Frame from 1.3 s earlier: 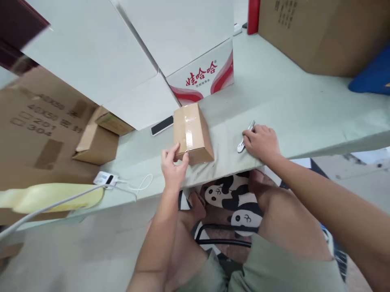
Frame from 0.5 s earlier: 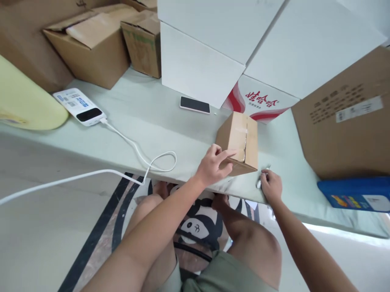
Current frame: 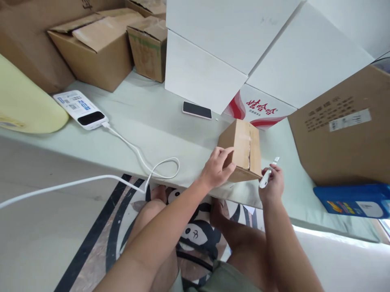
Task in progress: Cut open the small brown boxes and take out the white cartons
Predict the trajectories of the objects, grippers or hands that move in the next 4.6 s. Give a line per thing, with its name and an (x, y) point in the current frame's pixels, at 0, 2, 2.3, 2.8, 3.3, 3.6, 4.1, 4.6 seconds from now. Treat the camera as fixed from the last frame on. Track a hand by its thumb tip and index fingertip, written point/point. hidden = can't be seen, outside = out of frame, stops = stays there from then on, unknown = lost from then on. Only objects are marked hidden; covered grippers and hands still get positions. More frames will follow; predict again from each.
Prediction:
small brown cardboard box: (241, 150) (249, 179) (248, 179) (246, 179) (247, 177) (248, 177) (242, 175) (240, 175)
white utility knife: (268, 174) (300, 186) (295, 189) (294, 201) (292, 204) (305, 212) (300, 204) (293, 199)
left hand: (235, 164)/(236, 151) (235, 160)/(225, 148) (233, 165)/(226, 149) (234, 165)/(227, 149) (234, 165)/(228, 149) (234, 165)/(229, 148) (231, 164)/(222, 147) (231, 163)/(223, 147)
right hand: (271, 169)/(269, 167) (302, 179)/(285, 185) (272, 176)/(271, 177) (267, 183)/(258, 178) (268, 186)/(260, 183) (276, 191)/(266, 189) (276, 186)/(271, 180) (268, 182)/(266, 180)

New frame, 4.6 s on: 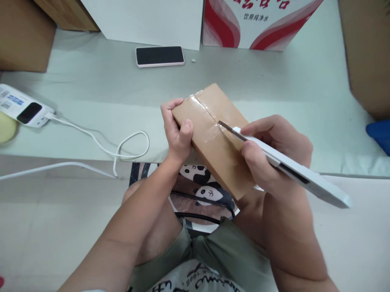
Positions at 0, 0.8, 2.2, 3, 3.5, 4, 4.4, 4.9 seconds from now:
small brown cardboard box: (214, 138) (213, 137) (214, 138) (218, 145) (235, 147) (233, 150) (240, 149) (243, 138)
white utility knife: (286, 166) (279, 170) (362, 172) (291, 136) (306, 120) (306, 120) (306, 120) hidden
white and teal carton: hidden hidden (214, 138) (215, 152) (230, 152) (230, 157) (236, 152) (235, 146)
left hand: (192, 126)/(184, 102) (187, 126)/(180, 103) (180, 109)/(176, 106) (156, 110)/(158, 141) (170, 134)/(186, 139) unknown
right hand: (243, 145)/(240, 142) (241, 148)/(242, 148) (306, 134)/(322, 138) (291, 136)/(287, 142) (276, 150)/(265, 133) (265, 165)/(274, 127) (302, 179)/(258, 154) (285, 154)/(265, 143)

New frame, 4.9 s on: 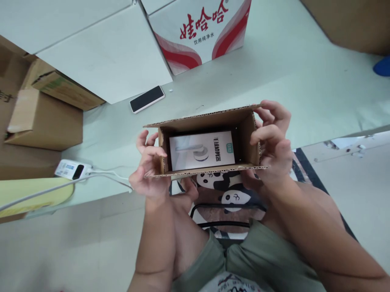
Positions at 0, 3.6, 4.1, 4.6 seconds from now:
small brown cardboard box: (206, 142) hidden (213, 126) (210, 118)
white and teal carton: (202, 151) hidden (231, 155) (240, 134)
right hand: (243, 142)/(235, 137) (230, 140)/(232, 142) (232, 142)/(238, 131) (230, 156)/(254, 103)

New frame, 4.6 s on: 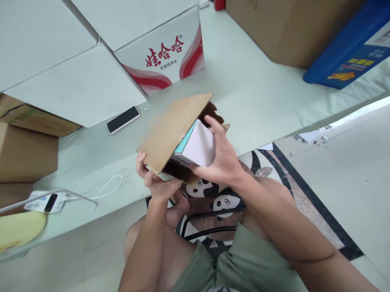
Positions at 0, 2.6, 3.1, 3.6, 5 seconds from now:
small brown cardboard box: (177, 134) (91, 150) (91, 150) (91, 150) (195, 41)
white and teal carton: (195, 146) (182, 60) (232, 82) hidden (183, 53)
left hand: (186, 170)/(156, 168) (149, 128)/(153, 123) (176, 160)/(166, 173) (165, 148)/(157, 164) (152, 158)/(145, 173)
right hand: (191, 167)/(202, 119) (209, 76)/(207, 81) (243, 82)/(248, 84) unknown

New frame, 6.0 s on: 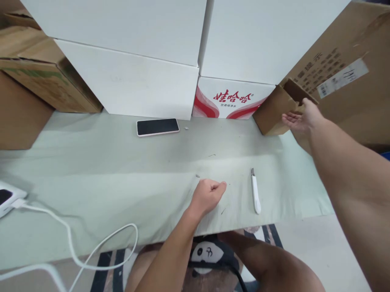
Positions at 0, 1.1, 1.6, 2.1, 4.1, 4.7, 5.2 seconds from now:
white utility knife: (255, 191) (255, 191) (255, 191) (255, 191) outside (339, 280) (338, 279)
long brown cardboard box: (21, 109) (21, 109) (8, 109) hidden (248, 198) (253, 200) (252, 198)
left hand: (224, 183)/(209, 192) (180, 200)/(160, 219) (158, 200)/(134, 222) (81, 221)/(90, 249) (235, 225)/(219, 194) (237, 227)/(225, 197) (238, 228)/(224, 197)
right hand: (294, 100)/(292, 112) (24, 155)/(5, 136) outside unknown

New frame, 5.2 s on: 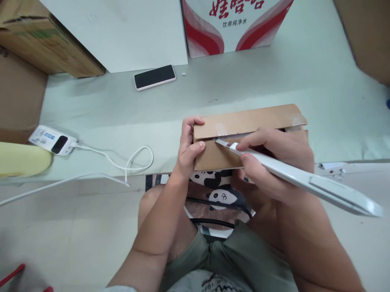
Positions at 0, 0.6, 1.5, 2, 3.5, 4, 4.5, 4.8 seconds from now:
white utility knife: (302, 178) (296, 178) (318, 135) (282, 125) hidden hidden hidden hidden
long brown cardboard box: (247, 136) (246, 136) (236, 138) (210, 124) (233, 135) (212, 162) (213, 162) (217, 163)
white carton with brown picture: hidden hidden (237, 130) (208, 114) (226, 132) (228, 143) (228, 152) (239, 147)
left hand: (205, 146)/(201, 126) (204, 145)/(201, 123) (201, 140)/(202, 140) (165, 129)/(170, 138) (161, 146)/(175, 139) (183, 181)/(175, 167) (194, 170)/(187, 164) (186, 164)/(187, 158)
right hand: (243, 155)/(238, 159) (245, 149)/(241, 152) (301, 118)/(298, 112) (273, 128)/(286, 110) outside/(383, 146) (257, 149)/(266, 158) (241, 176)/(250, 140) (251, 172)/(250, 132)

